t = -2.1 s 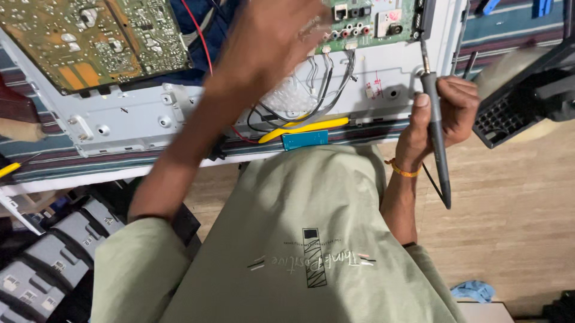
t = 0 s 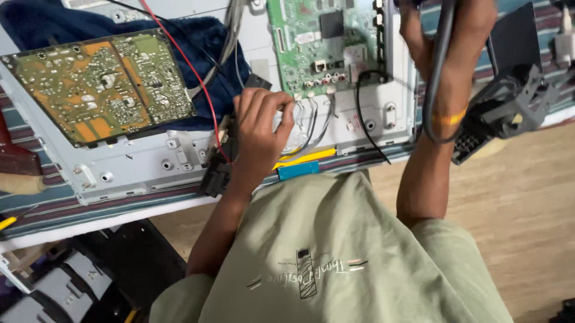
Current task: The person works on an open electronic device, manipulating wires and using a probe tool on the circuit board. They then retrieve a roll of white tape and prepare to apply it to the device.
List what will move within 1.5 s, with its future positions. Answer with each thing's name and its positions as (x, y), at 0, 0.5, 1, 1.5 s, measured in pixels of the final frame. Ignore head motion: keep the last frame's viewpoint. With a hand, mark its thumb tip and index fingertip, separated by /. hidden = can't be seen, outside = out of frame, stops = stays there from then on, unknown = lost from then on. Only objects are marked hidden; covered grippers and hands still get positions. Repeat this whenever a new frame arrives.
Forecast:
gray soldering iron: (440, 49) (361, 66) (356, 50) (358, 55)
left hand: (292, 107)/(288, 103) (291, 99)/(287, 96) (275, 67)/(270, 66) (283, 62)/(278, 59)
right hand: (409, 31)/(439, 14) (352, 42)/(351, 25) (333, 37)/(341, 17) (342, 36)/(348, 17)

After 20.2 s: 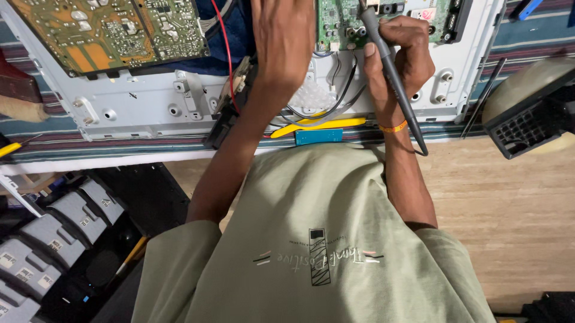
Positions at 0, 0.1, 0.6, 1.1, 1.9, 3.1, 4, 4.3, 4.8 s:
gray soldering iron: (389, 70) (390, 70) (392, 69) (529, 120) outside outside stops
right hand: (370, 43)/(384, 33) (371, 43)/(385, 33) (374, 43)/(387, 33) (527, 83)/(545, 69) outside (481, 137)/(540, 149) (327, 180)/(333, 171) (346, 183)/(349, 167) (423, 192)/(429, 180)

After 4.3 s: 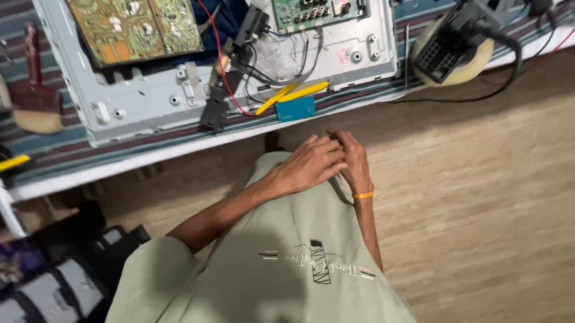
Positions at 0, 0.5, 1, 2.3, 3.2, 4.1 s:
left hand: (343, 169)/(343, 161) (414, 170)/(410, 162) (395, 166)/(391, 160) (444, 154)/(428, 150) outside outside
right hand: (333, 149)/(331, 131) (406, 147)/(406, 135) (387, 151)/(380, 139) (491, 152)/(492, 145) outside outside

